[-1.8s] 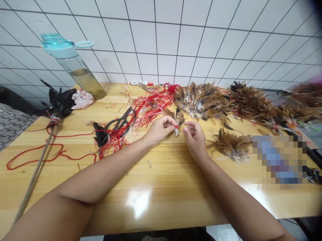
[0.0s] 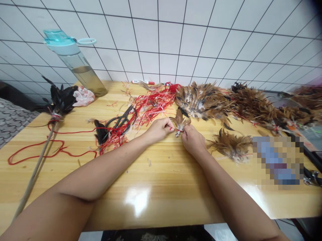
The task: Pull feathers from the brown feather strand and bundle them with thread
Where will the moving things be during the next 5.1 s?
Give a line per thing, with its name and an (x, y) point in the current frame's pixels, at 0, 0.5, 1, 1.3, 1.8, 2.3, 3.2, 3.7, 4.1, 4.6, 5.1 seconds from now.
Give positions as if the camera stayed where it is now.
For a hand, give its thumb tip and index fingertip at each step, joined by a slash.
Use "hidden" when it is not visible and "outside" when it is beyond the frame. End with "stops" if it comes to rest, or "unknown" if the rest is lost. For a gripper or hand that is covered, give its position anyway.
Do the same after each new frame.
small tied brown feather bundle: (179, 123) (180, 123) (180, 122) (183, 122) (183, 120) (184, 122) (238, 120) (236, 144) (233, 143) stops
left hand: (173, 130)/(173, 130) (172, 130)/(172, 130) (175, 133)/(177, 131) (176, 124)/(173, 121) (182, 131)/(178, 128) (178, 130)/(178, 127) (179, 129)/(177, 127) (178, 131)/(177, 129) (177, 132)/(178, 130) (158, 102)/(160, 99) (144, 112)/(146, 114)
right hand: (184, 133)/(182, 133) (185, 134)/(182, 134) (182, 134)/(181, 137) (182, 130)/(181, 130) (182, 129)/(183, 131) (177, 133)/(179, 136) (221, 134)/(224, 142) (240, 155)/(244, 159) (241, 155)/(248, 156) (205, 140)/(209, 143) (183, 121)/(182, 119)

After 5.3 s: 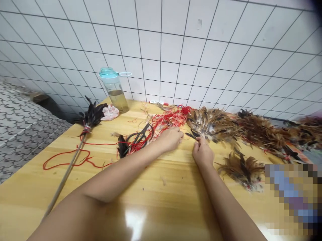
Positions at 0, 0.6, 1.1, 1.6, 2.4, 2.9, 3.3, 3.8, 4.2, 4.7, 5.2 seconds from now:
left hand: (180, 139)/(182, 140) (160, 130)/(161, 131) (144, 133)/(147, 134) (154, 136)/(153, 135) (179, 129)/(178, 129) (194, 134)/(197, 134) (195, 134)/(195, 137) (197, 128)/(198, 130) (202, 135)/(201, 136) (206, 137)/(204, 137) (206, 134)/(202, 135)
right hand: (197, 143)/(197, 139) (194, 143)/(192, 143) (190, 144)/(190, 146) (188, 145)/(188, 146) (189, 145)/(187, 146) (208, 140)/(208, 139) (212, 140)/(212, 139) (206, 139)/(207, 136) (200, 139)/(198, 139) (208, 137)/(205, 139) (205, 137)/(202, 139)

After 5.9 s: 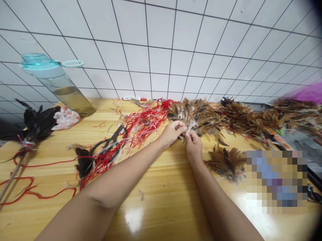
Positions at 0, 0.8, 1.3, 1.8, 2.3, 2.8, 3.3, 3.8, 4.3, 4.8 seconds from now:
left hand: (188, 128)/(185, 128) (191, 132)/(186, 132) (185, 124)/(181, 126) (187, 127)/(182, 130) (188, 128)/(183, 130) (187, 129)/(180, 130) (188, 133)/(183, 132) (186, 133)/(180, 131) (185, 130)/(183, 127) (171, 121)/(174, 121)

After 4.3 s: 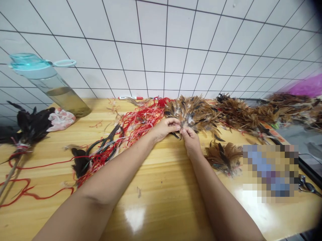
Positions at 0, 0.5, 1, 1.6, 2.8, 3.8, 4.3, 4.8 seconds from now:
bunch of loose brown feathers: (183, 119) (188, 119) (194, 119) (190, 118) (192, 118) (191, 117) (188, 117) (187, 118)
left hand: (181, 127)/(179, 125) (167, 119)/(171, 118) (180, 125)/(180, 126) (182, 123)/(178, 124) (180, 123)/(180, 123) (173, 127)/(170, 127) (164, 127)/(162, 127) (160, 128)/(161, 129)
right hand: (182, 129)/(181, 133) (188, 127)/(185, 130) (196, 126)/(191, 127) (191, 126)/(187, 128) (192, 126)/(188, 129) (192, 126)/(188, 128) (189, 127)/(185, 129) (188, 127)/(184, 130)

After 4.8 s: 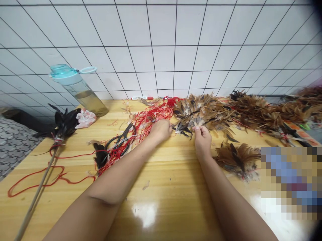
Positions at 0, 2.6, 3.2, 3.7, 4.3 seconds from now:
bunch of loose brown feathers: (196, 117) (192, 118) (191, 120) (188, 119) (185, 121)
left hand: (169, 127)/(170, 128) (180, 132)/(178, 132) (184, 123)/(180, 126) (185, 125)/(180, 126) (186, 129)/(181, 130)
right hand: (197, 126)/(193, 129) (192, 127)/(189, 132) (190, 128)/(187, 132) (189, 128)/(186, 132) (185, 131)/(186, 135)

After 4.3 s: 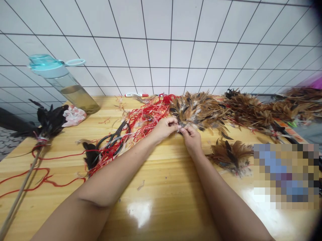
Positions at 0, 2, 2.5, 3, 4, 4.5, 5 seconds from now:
bunch of loose brown feathers: (182, 118) hidden (188, 117) (185, 118) (179, 118) stops

